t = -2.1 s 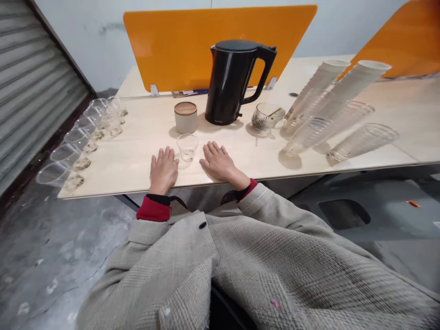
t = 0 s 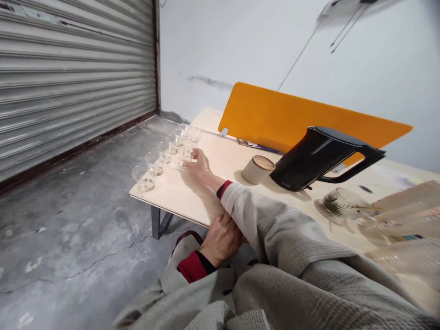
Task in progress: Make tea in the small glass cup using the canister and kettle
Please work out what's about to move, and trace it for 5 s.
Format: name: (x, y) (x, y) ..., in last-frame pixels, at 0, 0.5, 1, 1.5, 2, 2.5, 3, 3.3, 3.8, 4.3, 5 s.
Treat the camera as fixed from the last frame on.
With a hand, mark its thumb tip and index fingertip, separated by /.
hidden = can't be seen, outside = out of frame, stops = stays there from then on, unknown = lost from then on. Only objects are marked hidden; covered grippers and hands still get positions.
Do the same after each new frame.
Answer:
clear plastic cup: (186, 160) (184, 158) (186, 151) stops
clear plastic cup: hidden hidden hidden hidden outside (421, 240) (435, 246) outside (268, 191) (268, 190) (271, 188)
left hand: (243, 235)/(243, 234) (240, 235)/(241, 236) (242, 231)/(239, 230) (242, 223)/(241, 211) (237, 218)/(239, 207) (238, 219)/(246, 207) (238, 220)/(241, 208) (240, 222)/(239, 210) stops
right hand: (184, 164)/(191, 153) (183, 162)/(191, 153) (182, 162)/(192, 151) (308, 211)/(307, 203) outside/(430, 245) (416, 238)/(398, 236) outside (425, 220)/(395, 220) (261, 191)/(256, 196) (260, 190)/(254, 195) (278, 171)/(278, 158)

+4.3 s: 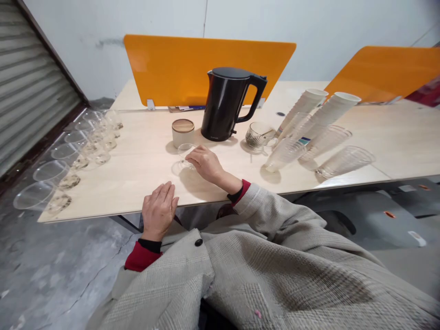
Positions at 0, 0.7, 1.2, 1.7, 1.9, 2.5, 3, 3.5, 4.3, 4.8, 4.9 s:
beige ceramic tea canister: (184, 135) (184, 135) (183, 136) (206, 130) (196, 172) (187, 180) (188, 179) (188, 179) (193, 174) stops
round wooden lid: (183, 126) (183, 126) (182, 125) (215, 112) (200, 161) (188, 170) (189, 169) (192, 164) (225, 162) stops
left hand: (176, 196)/(175, 186) (176, 196)/(176, 186) (177, 196)/(177, 186) (178, 196)/(175, 184) (187, 195)/(175, 175) (196, 186)/(179, 164) (196, 187)/(178, 165) (196, 188)/(178, 168) (169, 177)/(158, 167) stops
right hand: (186, 159)/(184, 165) (191, 134)/(190, 121) (174, 135)/(178, 119) (199, 128)/(203, 98) (190, 176)/(186, 145) (178, 183)/(177, 157) (179, 181)/(178, 158) (182, 173)/(178, 153) (237, 148)/(257, 133) (258, 123)/(258, 125) (261, 120)/(258, 125)

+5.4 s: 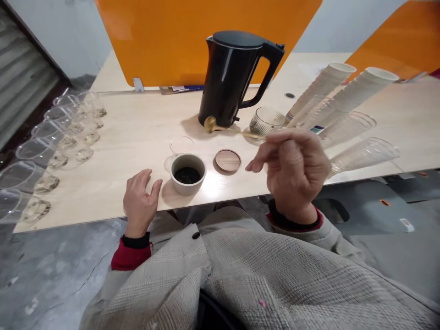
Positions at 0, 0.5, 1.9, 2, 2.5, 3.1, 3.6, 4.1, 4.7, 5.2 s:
long golden spoon: (237, 131) (203, 165) (203, 157) (203, 156) (206, 147) (207, 125) (194, 141) (197, 136) (240, 113) (276, 106)
right hand: (285, 142)/(269, 142) (213, 162)/(206, 169) (213, 133)/(214, 148) (213, 132)/(214, 148) (228, 117)/(224, 135) (234, 105)/(223, 123) (203, 133)/(201, 143) (210, 129)/(205, 139) (282, 99)/(258, 110) (293, 94)/(276, 105)

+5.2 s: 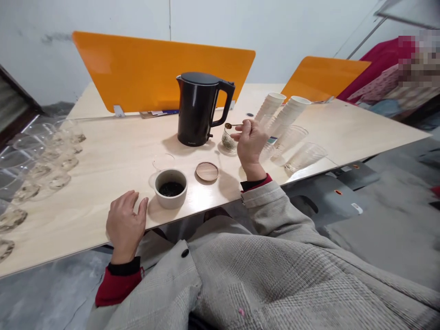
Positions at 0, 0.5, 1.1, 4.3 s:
beige ceramic tea canister: (171, 190) (171, 190) (171, 190) (158, 148)
round wooden lid: (207, 171) (207, 171) (206, 173) (159, 138)
long golden spoon: (238, 126) (232, 137) (237, 137) (237, 137)
left hand: (145, 198)/(141, 196) (146, 198)/(142, 196) (162, 204)/(143, 183) (168, 156)/(153, 135)
right hand: (248, 117)/(238, 125) (233, 132)/(226, 134) (205, 167)/(207, 154) (166, 179)/(159, 160)

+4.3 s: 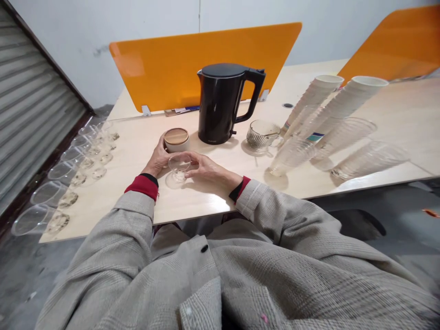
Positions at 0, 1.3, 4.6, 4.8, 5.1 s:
black electric kettle: (220, 104) (223, 102) hidden (243, 137) (250, 154)
left hand: (186, 154)/(173, 132) (183, 176)/(181, 157) (207, 218)/(205, 192) (224, 197)/(210, 163) (241, 186)/(221, 155)
right hand: (182, 176)/(177, 157) (252, 90)/(254, 86) unknown

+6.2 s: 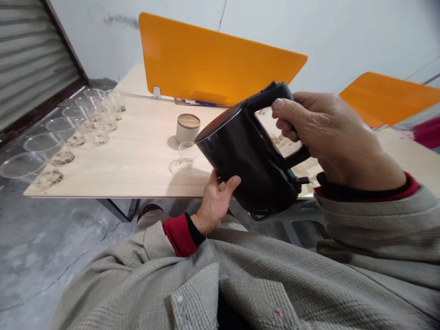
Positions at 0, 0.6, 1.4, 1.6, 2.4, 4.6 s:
left hand: (241, 173)/(233, 169) (236, 170)/(231, 166) (232, 169)/(228, 166) (232, 169)/(228, 166) (232, 169)/(229, 165) (193, 163)/(184, 140)
right hand: (272, 105)/(283, 125) (261, 104)/(273, 123) (254, 104)/(261, 120) (249, 105)/(259, 120) (254, 105)/(262, 120) unknown

